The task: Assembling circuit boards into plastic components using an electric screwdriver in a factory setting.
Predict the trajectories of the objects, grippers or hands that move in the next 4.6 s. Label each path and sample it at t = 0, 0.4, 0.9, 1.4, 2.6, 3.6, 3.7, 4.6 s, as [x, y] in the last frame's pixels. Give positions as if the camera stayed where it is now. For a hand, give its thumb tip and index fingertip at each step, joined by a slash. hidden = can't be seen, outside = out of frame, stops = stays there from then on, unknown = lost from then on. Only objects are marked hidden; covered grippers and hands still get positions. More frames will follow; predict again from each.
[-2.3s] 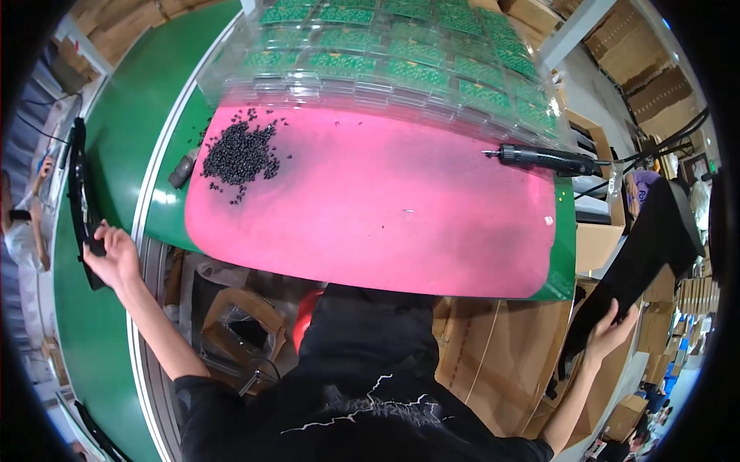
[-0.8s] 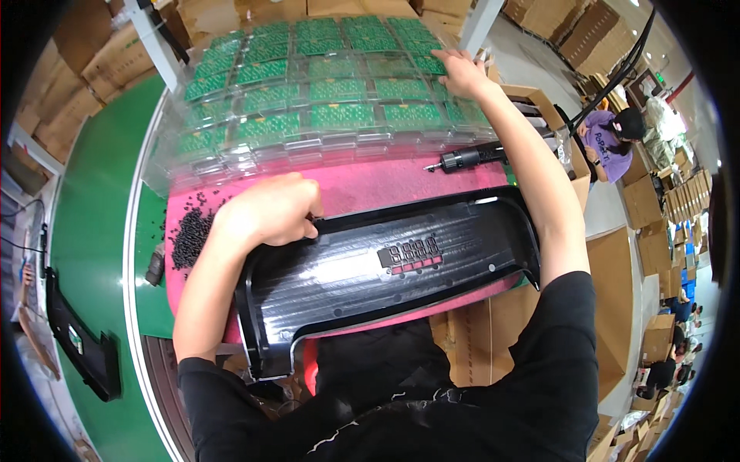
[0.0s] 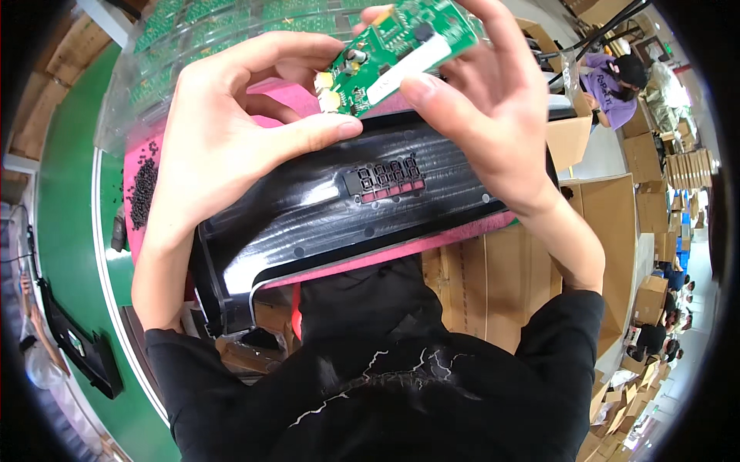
green circuit board: [395, 55] [387, 158] [379, 180] [379, 180] [383, 159] stops
black electric screwdriver: [475, 68] [475, 68] [475, 68] [475, 68] [462, 33] [503, 89] [505, 89] [487, 91]
left hand: [336, 132]/[334, 42] [352, 185]/[359, 133] [350, 204]/[352, 158] [349, 207]/[356, 158] [187, 124]/[187, 118] [354, 107]/[364, 90] [365, 113]/[379, 91] [373, 126]/[386, 102]
right hand: [397, 92]/outside [437, 181]/[430, 129] [425, 195]/[417, 149] [424, 194]/[419, 148] [456, 5]/[472, 2] [669, 129]/[627, 74] [668, 136]/[631, 80] [653, 160]/[613, 94]

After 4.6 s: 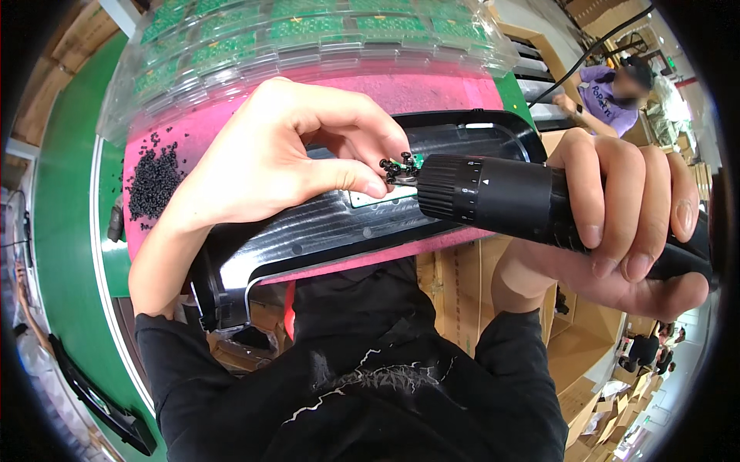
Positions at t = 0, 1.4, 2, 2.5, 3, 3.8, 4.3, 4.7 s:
black electric screwdriver: [549, 206] [495, 111] [501, 209] [466, 201] [428, 139] [469, 213] [475, 243] [467, 230]
left hand: [382, 182]/[399, 152] [326, 208]/[335, 196] [357, 201]/[360, 184] [348, 171]/[348, 155] [289, 102]/[264, 107] [333, 183]/[335, 158] [343, 206]/[344, 181] [350, 164]/[334, 153]
right hand: [682, 315]/[680, 239] [529, 109]/[472, 75] [662, 293]/[647, 214] [639, 320]/[609, 182] [518, 138]/[385, 91] [647, 356]/[650, 231] [623, 411]/[647, 304] [558, 352]/[444, 190]

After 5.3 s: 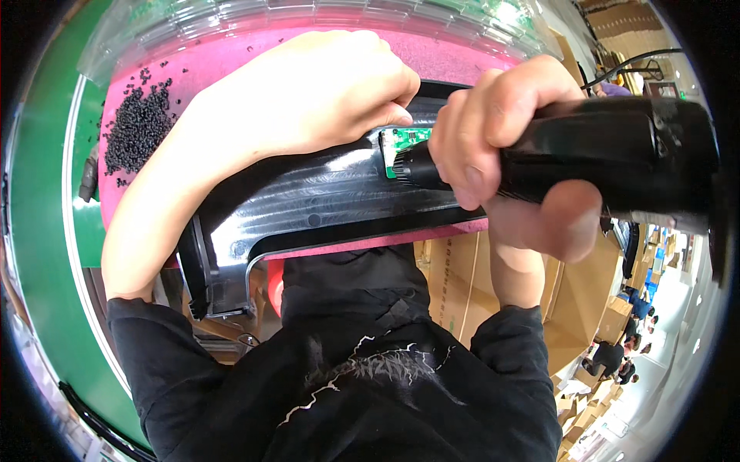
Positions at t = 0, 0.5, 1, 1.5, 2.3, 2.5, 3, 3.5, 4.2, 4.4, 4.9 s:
black plastic housing: [368, 176] [368, 176] [368, 176] [368, 176] [394, 153] [399, 149] outside [32, 247] [25, 298] stops
black plastic housing: [624, 245] [624, 245] [624, 245] [624, 245] [624, 245] [668, 282] [633, 227] [643, 185] [427, 184] [415, 175] [403, 174]
green circuit board: [410, 148] [410, 148] [410, 148] [410, 148] [397, 149] [388, 141] [226, 56] [25, 262] [25, 308] stops
black electric screwdriver: [555, 152] [580, 188] [617, 192] [607, 161] [514, 63] stops
left hand: [404, 120]/[394, 92] [399, 156]/[400, 128] [425, 205]/[468, 98] [401, 32]/[420, 10] [254, 115]/[270, 75] [229, 111]/[233, 74] [61, 263]/[46, 241] [44, 301]/[45, 285] [255, 114]/[271, 40] [316, 121]/[342, 87] [336, 123]/[333, 98]
right hand: [606, 195]/[498, 95] [690, 316]/[687, 196] [689, 241]/[652, 159] [653, 181]/[592, 128] [635, 132]/[629, 126] [646, 181]/[647, 196] [611, 213]/[606, 210] [617, 212]/[611, 209] [372, 309]/[360, 301] [434, 256]/[422, 233] outside

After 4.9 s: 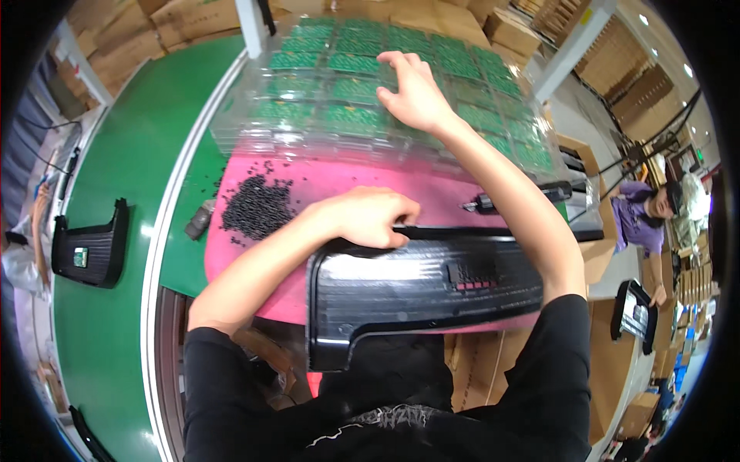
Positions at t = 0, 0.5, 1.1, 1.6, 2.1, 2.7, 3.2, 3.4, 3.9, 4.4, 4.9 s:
green circuit board: [391, 72] [343, 35] [534, 193] [473, 270] [460, 274] stops
black electric screwdriver: [520, 198] [520, 198] [520, 198] [520, 198] [520, 198] [520, 198] [520, 198] [522, 194] [532, 170] [596, 264] [592, 274]
left hand: [399, 242]/[398, 224] [404, 243]/[400, 226] [470, 240]/[488, 171] [434, 289]/[451, 248] [423, 289]/[441, 253] [430, 288]/[443, 249] [274, 184]/[281, 171] [270, 180]/[279, 170] [351, 177]/[353, 165] [488, 245]/[491, 239] [475, 264]/[481, 254]
right hand: [380, 90]/[382, 58] [345, 51]/[360, 17] [547, 220]/[569, 149] [498, 289]/[506, 251] [485, 292]/[491, 256] [487, 291]/[494, 255] [561, 222]/[572, 193] [557, 188]/[561, 170] [561, 150]/[541, 145] [673, 266]/[643, 219] [664, 325]/[650, 250]

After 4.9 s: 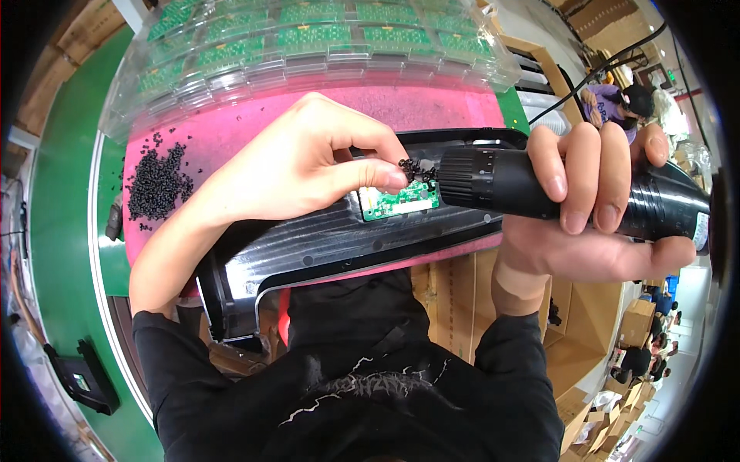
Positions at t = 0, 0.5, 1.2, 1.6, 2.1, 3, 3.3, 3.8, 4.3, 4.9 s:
black electric screwdriver: [567, 187] [543, 182] [523, 125] [505, 115] [471, 164] [444, 121] [420, 103] [374, 157] [426, 162] [450, 164]
left hand: [388, 185]/[396, 169] [388, 178]/[390, 162] [366, 203]/[368, 188] [356, 203]/[368, 187] [370, 201]/[371, 178] [365, 111]/[340, 116] [350, 124]/[349, 109] [363, 173]/[360, 150] [377, 177]/[377, 154] [372, 128]/[352, 124]
right hand: [686, 273]/[660, 147] [657, 302]/[627, 157] [562, 121]/[503, 95] [546, 151]/[485, 85] [628, 255]/[572, 138] [529, 138]/[430, 91] [421, 106]/[382, 85] [640, 217]/[529, 97] [649, 229]/[562, 115] [556, 178]/[443, 123]

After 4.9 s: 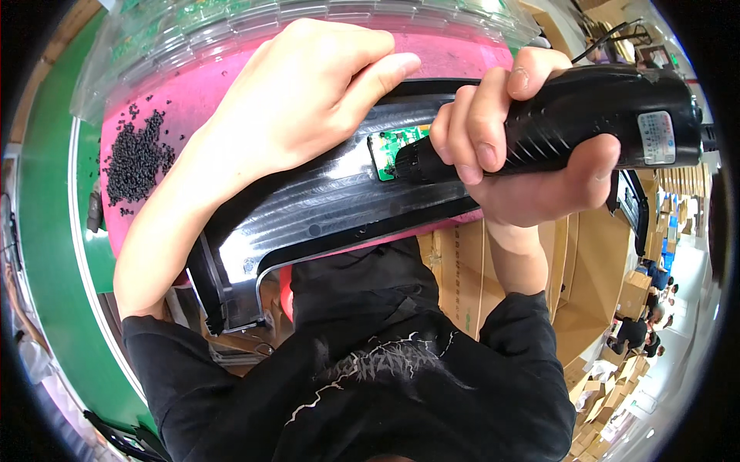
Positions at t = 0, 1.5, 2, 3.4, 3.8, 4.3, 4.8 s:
green circuit board: [402, 151] [402, 151] [402, 151] [402, 151] [402, 151] [402, 151] [387, 163]
black electric screwdriver: [549, 125] [608, 189] [604, 149] [567, 123] [549, 86] hidden hidden
left hand: [400, 73]/[372, 68] [418, 149]/[419, 132] [393, 133]/[415, 94] [109, 331]/[53, 395] unknown

